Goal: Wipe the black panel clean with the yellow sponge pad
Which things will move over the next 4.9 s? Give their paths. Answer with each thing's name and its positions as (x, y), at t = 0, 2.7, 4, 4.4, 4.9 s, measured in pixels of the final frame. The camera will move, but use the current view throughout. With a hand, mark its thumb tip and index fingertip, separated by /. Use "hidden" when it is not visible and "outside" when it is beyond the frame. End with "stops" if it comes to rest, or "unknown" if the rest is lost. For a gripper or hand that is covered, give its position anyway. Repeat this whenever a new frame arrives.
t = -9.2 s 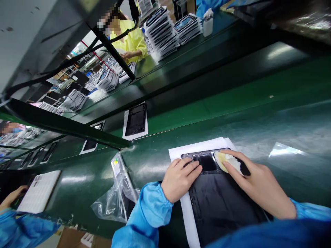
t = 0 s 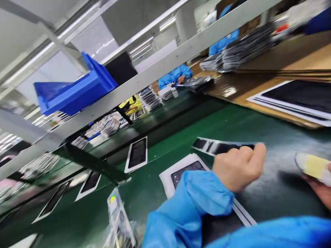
yellow sponge pad: hidden hidden hidden (218, 161) (211, 163)
small black film piece: hidden (237, 162) (183, 164) (188, 173) (190, 175)
long glossy film strip: (228, 148) (241, 156) stops
left hand: (257, 160)/(257, 147) (230, 156)/(235, 151) (173, 164)/(174, 162) (179, 172)/(180, 170) (180, 173)/(182, 171)

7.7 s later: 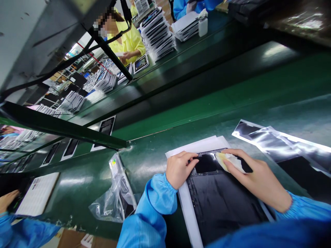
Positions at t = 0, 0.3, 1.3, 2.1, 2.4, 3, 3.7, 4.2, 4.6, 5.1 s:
yellow sponge pad: (229, 163) (230, 162) (221, 163) (255, 160) (248, 168) (252, 172) (314, 205) outside outside outside
black panel on white sheet: (222, 198) (223, 198) (219, 198) (222, 196) (218, 190) (213, 185) (208, 121) (173, 102) (166, 106) (166, 106)
small black film piece: (207, 163) (208, 164) (206, 166) (224, 167) (227, 170) (227, 170) (223, 88) hidden hidden hidden
left hand: (197, 160)/(198, 156) (195, 163)/(195, 158) (190, 176)/(200, 173) (224, 175)/(229, 167) (211, 156)/(207, 153) (205, 147)/(204, 148) (192, 121)/(194, 119) (204, 99)/(201, 96) (311, 190)/(329, 170) outside
right hand: (227, 163)/(223, 154) (227, 164)/(223, 155) (223, 164)/(220, 155) (264, 157)/(248, 149) (256, 162)/(243, 153) (256, 167)/(243, 147) unknown

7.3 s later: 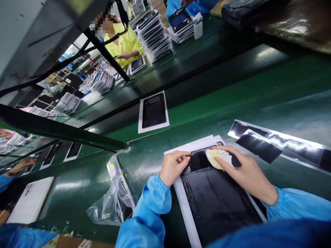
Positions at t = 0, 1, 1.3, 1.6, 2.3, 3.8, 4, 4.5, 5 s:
yellow sponge pad: (219, 158) (217, 159) (218, 159) (217, 159) (216, 159) (206, 161) (196, 162) (217, 154) (233, 159)
small black film piece: (201, 160) (201, 160) (201, 161) (200, 161) (199, 161) (195, 162) (194, 161) (199, 161) (203, 161)
left hand: (188, 158)/(190, 155) (188, 158)/(190, 155) (188, 158)/(190, 155) (188, 159)/(191, 155) (190, 160)/(191, 155) (185, 175)/(191, 168) (184, 175)/(193, 169) (183, 174)/(193, 169) (195, 158)/(191, 153)
right hand: (218, 160)/(214, 150) (217, 160)/(212, 150) (217, 161)/(212, 150) (216, 161)/(212, 151) (216, 161)/(212, 151) (202, 163)/(199, 154) (196, 163)/(192, 155) (212, 157)/(209, 148) (237, 159)/(229, 151)

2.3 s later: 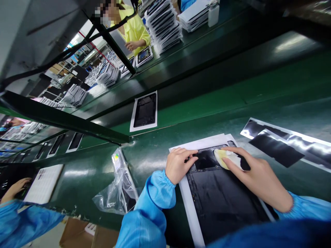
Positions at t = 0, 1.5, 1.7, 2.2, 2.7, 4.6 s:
yellow sponge pad: (227, 159) (216, 160) (204, 160) (228, 153) (247, 160) outside
black panel on white sheet: (224, 196) (221, 195) (219, 194) (222, 196) (225, 196) (198, 93)
left hand: (197, 158)/(198, 153) (191, 172)/(198, 167) (190, 173)/(200, 167) (189, 172)/(200, 167) (203, 156)/(199, 151) (196, 100)/(193, 94)
right hand: (228, 161)/(223, 151) (212, 162)/(208, 152) (205, 162)/(200, 153) (223, 156)/(220, 147) (254, 161)/(243, 151) outside

